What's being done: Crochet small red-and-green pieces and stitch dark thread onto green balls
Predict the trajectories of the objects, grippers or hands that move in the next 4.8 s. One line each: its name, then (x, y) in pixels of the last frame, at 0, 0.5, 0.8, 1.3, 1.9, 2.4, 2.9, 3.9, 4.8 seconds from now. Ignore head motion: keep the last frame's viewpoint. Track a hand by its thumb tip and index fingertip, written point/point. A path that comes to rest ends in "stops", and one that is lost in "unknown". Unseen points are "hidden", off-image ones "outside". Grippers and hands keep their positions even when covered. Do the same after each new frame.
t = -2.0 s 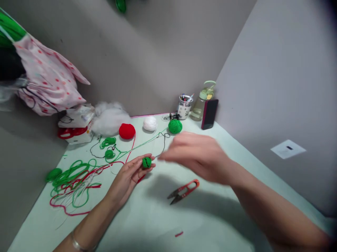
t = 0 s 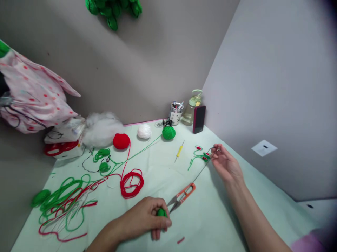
small green crocheted ball: (161, 213) (146, 205) stops
needle with black thread: (199, 174) (200, 177) (194, 184) (167, 180) (170, 174) (170, 181) (171, 181) (174, 178) (166, 187)
left hand: (172, 225)/(167, 222) (164, 184)/(170, 185) (174, 181)/(174, 183) (166, 172)/(161, 177) (163, 170)/(164, 177) (169, 183)/(167, 186) (168, 184)/(164, 185) (167, 176)/(160, 176) (165, 173)/(165, 176)
right hand: (219, 145)/(220, 146) (234, 146)/(230, 149) (208, 148)/(206, 152) (170, 179)/(172, 188) (172, 181)/(171, 188) (173, 178)/(174, 187) (174, 174)/(176, 184) (179, 171)/(179, 181) (171, 202)/(164, 205)

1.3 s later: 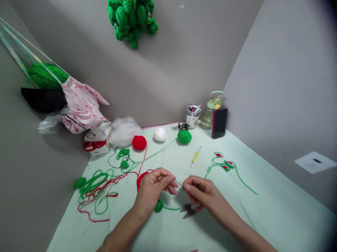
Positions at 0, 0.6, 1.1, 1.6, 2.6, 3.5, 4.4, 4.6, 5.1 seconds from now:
needle with black thread: (179, 184) (182, 178) (183, 186) (184, 187) (187, 184) (178, 191) (186, 193) (187, 191) (184, 180)
left hand: (178, 176)/(173, 181) (175, 174)/(176, 181) (181, 188)/(180, 191) (181, 189)/(176, 189) (179, 180)/(173, 179) (177, 177)/(177, 181) (190, 203)/(177, 201) (184, 195)/(173, 193) (170, 178)/(166, 169)
right hand: (182, 183)/(185, 194) (184, 187)/(184, 193) (186, 183)/(187, 193) (187, 179)/(189, 190) (192, 177)/(192, 188) (182, 207)/(175, 209) (191, 182)/(189, 193) (191, 182)/(192, 192) (192, 176)/(192, 187)

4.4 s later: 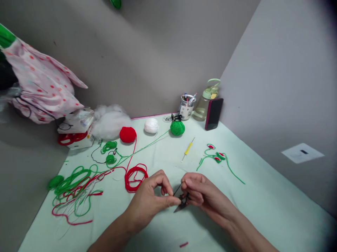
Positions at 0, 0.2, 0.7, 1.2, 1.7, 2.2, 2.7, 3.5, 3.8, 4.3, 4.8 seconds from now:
orange thread snips: (184, 202) (184, 202) (184, 202) (184, 202) (184, 202) (196, 193) (187, 184) (183, 193) (183, 193) (185, 193) (187, 200)
needle with black thread: (178, 190) (179, 188) (176, 176) (180, 179) (176, 173) (179, 172) (178, 172) (180, 174) stops
left hand: (182, 201)/(169, 200) (177, 193)/(164, 191) (161, 175)/(157, 165) (167, 188)/(172, 189) (157, 168)/(156, 180) (163, 169)/(160, 164) (169, 176)/(169, 177) (173, 194)/(177, 176) (173, 192)/(177, 178) (174, 192)/(177, 180) (176, 199)/(182, 186)
right hand: (184, 179)/(182, 190) (185, 178)/(185, 189) (185, 172)/(185, 183) (186, 170)/(185, 179) (187, 182)/(179, 175) (191, 187)/(194, 199) (181, 187)/(188, 195) (180, 196)/(190, 210) (180, 197)/(196, 208) (184, 201)/(198, 208) (187, 210)/(198, 214)

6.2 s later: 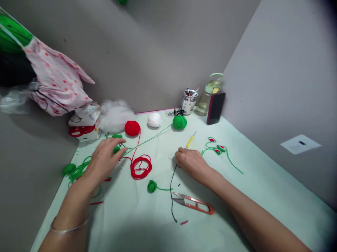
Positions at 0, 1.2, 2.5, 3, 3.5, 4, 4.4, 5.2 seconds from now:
small green crocheted ball: (116, 150) (155, 150) (163, 163) (165, 155) (161, 158) (165, 166) stops
needle with black thread: (172, 182) (178, 182) (176, 178) (169, 174) (169, 178) (171, 182) (170, 180) (175, 179)
left hand: (127, 148)/(128, 145) (152, 148)/(155, 148) (167, 162)/(161, 161) (139, 146)/(137, 163) (163, 160)/(163, 154) (171, 173)/(168, 162) (170, 171)/(169, 163) (167, 170)/(168, 166)
right hand: (182, 158)/(180, 160) (177, 162)/(176, 165) (173, 167)/(177, 176) (174, 159)/(176, 165) (169, 163)/(170, 169) (169, 167)/(173, 168) (168, 166)/(168, 168) (182, 154)/(177, 157)

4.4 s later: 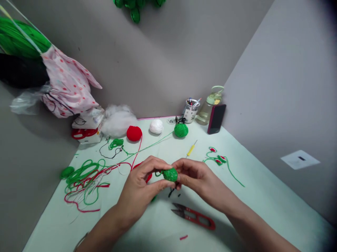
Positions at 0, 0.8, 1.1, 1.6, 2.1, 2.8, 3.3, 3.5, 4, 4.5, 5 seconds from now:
small green crocheted ball: (170, 174) (166, 175) (165, 175) (173, 175) (169, 182) (162, 169) (169, 173) (172, 175) (166, 168) (161, 165) (163, 163)
needle with black thread: (173, 190) (175, 189) (176, 191) (184, 161) (202, 162) (176, 177) (186, 175) (185, 175) (186, 178) (168, 173) (173, 170)
left hand: (173, 181)/(172, 172) (168, 179)/(169, 175) (168, 179)/(170, 175) (177, 178)/(178, 179) (169, 170)/(168, 177) (163, 158)/(167, 167) (167, 167)/(169, 169) (176, 183)/(171, 170) (172, 173)/(164, 167) (168, 168)/(163, 159) (168, 170)/(166, 155)
right hand: (171, 176)/(171, 177) (184, 163)/(179, 165) (172, 173)/(170, 175) (191, 145)/(192, 150) (239, 119)/(241, 129) (174, 167)/(176, 182) (183, 155)/(183, 162) (182, 154)/(180, 161) (179, 155)/(174, 165) (174, 177)/(165, 187) (178, 175)/(180, 184)

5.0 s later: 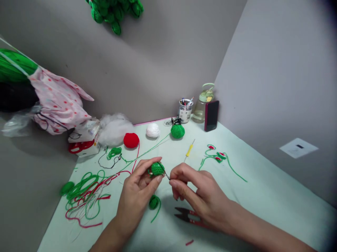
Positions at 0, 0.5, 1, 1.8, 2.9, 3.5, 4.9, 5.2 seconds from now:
small green crocheted ball: (157, 169) (160, 170) (157, 168) (157, 169) (164, 173) (170, 183) (163, 173) (163, 172)
needle with black thread: (167, 176) (167, 181) (162, 181) (163, 177) (171, 175) (207, 173) (170, 179) (167, 178)
left hand: (163, 175)/(161, 161) (164, 177)/(163, 165) (162, 173)/(155, 163) (161, 173)/(153, 168) (166, 177)/(165, 169) (171, 190)/(178, 183) (162, 173)/(162, 168) (160, 171)/(159, 169)
right hand: (172, 180)/(175, 190) (171, 181)/(172, 192) (166, 187)/(164, 194) (169, 180)/(165, 186) (171, 170)/(169, 174) (214, 133)/(218, 144) (176, 179)/(176, 188) (171, 177)/(173, 185)

